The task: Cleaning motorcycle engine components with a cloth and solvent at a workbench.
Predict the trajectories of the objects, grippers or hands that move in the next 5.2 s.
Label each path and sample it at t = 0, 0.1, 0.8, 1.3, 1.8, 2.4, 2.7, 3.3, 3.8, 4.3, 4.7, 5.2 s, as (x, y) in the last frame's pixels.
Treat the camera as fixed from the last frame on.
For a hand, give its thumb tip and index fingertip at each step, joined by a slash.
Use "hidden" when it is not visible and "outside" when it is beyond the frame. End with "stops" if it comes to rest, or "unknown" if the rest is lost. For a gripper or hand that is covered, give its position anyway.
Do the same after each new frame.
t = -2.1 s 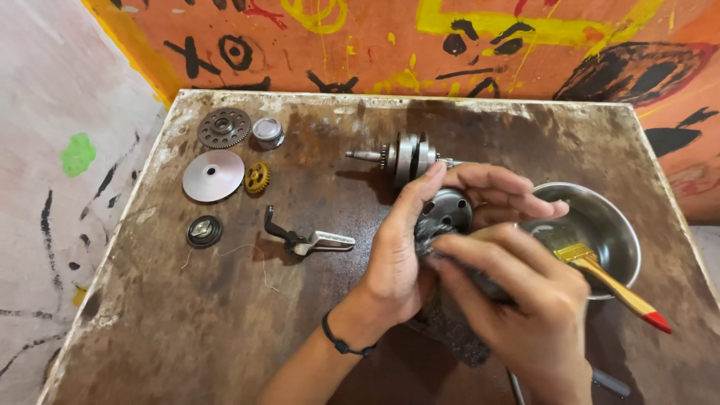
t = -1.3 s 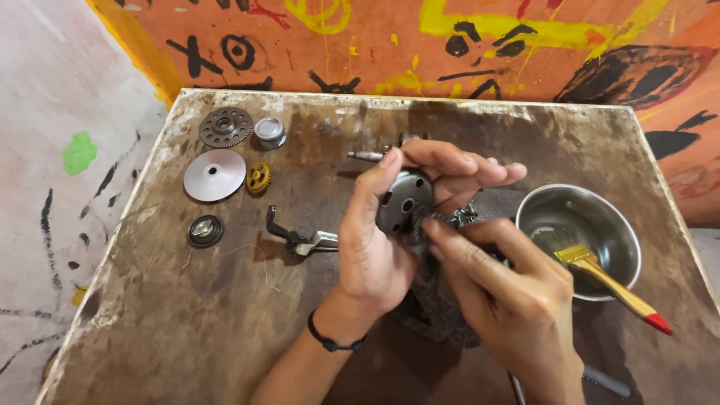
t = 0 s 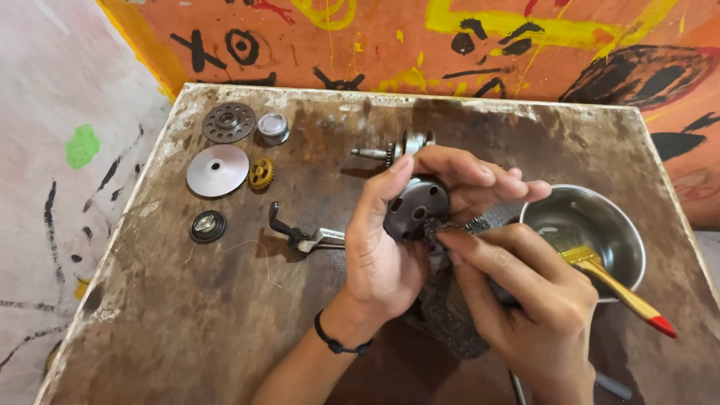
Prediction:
round dark metal disc with holes: (416, 209) (412, 211) (423, 211) (437, 219) (439, 219) (437, 217) (435, 213) (450, 219) (454, 220) (458, 240) (457, 239) (469, 259)
gray patterned cloth: (448, 304) (444, 306) (444, 308) (462, 306) (459, 306) (464, 305) (453, 307) (467, 300) (466, 297) (477, 295) (465, 315) (482, 319)
left hand: (397, 159)/(463, 205) (396, 157)/(458, 204) (411, 157)/(470, 208) (424, 163)/(479, 216) (427, 164)/(484, 221) (417, 156)/(490, 209) (412, 154)/(490, 212) (437, 162)/(496, 207) (408, 155)/(515, 205) (385, 224)/(515, 157) (398, 228)/(522, 152) (438, 257)/(531, 158)
right hand: (456, 258)/(447, 238) (447, 266)/(437, 244) (447, 262)/(441, 238) (464, 256)/(457, 236) (461, 256)/(456, 236) (470, 247)/(467, 223) (466, 249)/(461, 225) (477, 239)/(471, 217) (479, 237)/(474, 216) (493, 244)/(491, 228) (478, 266)/(476, 252) (482, 280)/(491, 243)

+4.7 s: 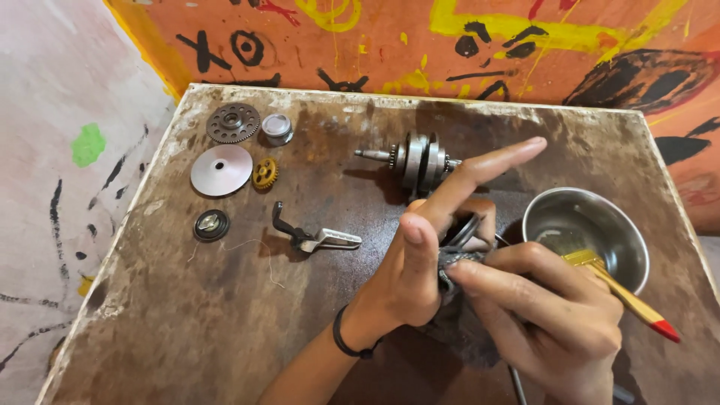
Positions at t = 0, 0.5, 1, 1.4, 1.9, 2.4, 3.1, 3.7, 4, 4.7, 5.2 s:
round dark metal disc with holes: (460, 236) (472, 256) (532, 222) (521, 227) (530, 212) (498, 184) (516, 210) (500, 204) (497, 202) (477, 190) (485, 198)
gray patterned cloth: (467, 313) (484, 317) (493, 293) (491, 298) (501, 296) (503, 257) (509, 262) (489, 278) (483, 270) (471, 253) (490, 252)
left hand: (402, 224)/(525, 149) (443, 253)/(535, 156) (501, 243)/(499, 225) (476, 231)/(480, 221) (496, 254)/(501, 198) (472, 186)/(476, 180) (508, 238)/(512, 202) (497, 222)/(501, 202) (490, 217)/(493, 202) (485, 205)/(484, 187) (482, 221)/(484, 195)
right hand: (480, 264)/(478, 250) (484, 278)/(493, 241) (571, 236)/(573, 219) (558, 245)/(547, 234) (575, 244)/(565, 228) (594, 198)/(591, 196) (562, 207)/(556, 207) (524, 225)/(532, 215) (519, 209)/(523, 209) (488, 245)/(511, 171) (515, 225)/(522, 203)

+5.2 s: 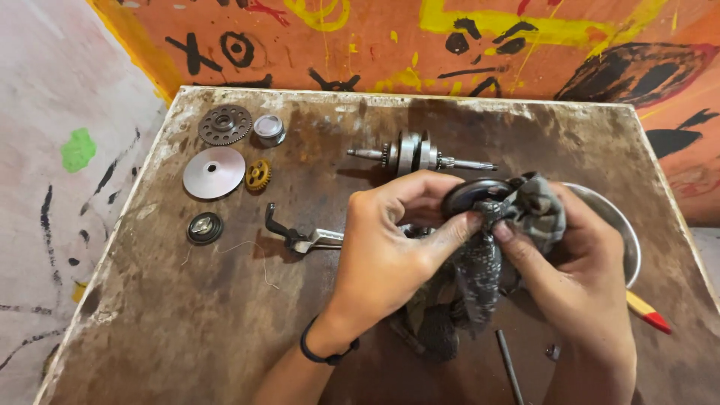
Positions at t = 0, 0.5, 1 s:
round dark metal disc with holes: (477, 197) (473, 190) (454, 164)
left hand: (475, 219)/(477, 194) (474, 211)/(476, 191) (455, 194)/(449, 158)
right hand: (508, 223)/(515, 201) (507, 232)/(510, 195) (536, 207)/(536, 190)

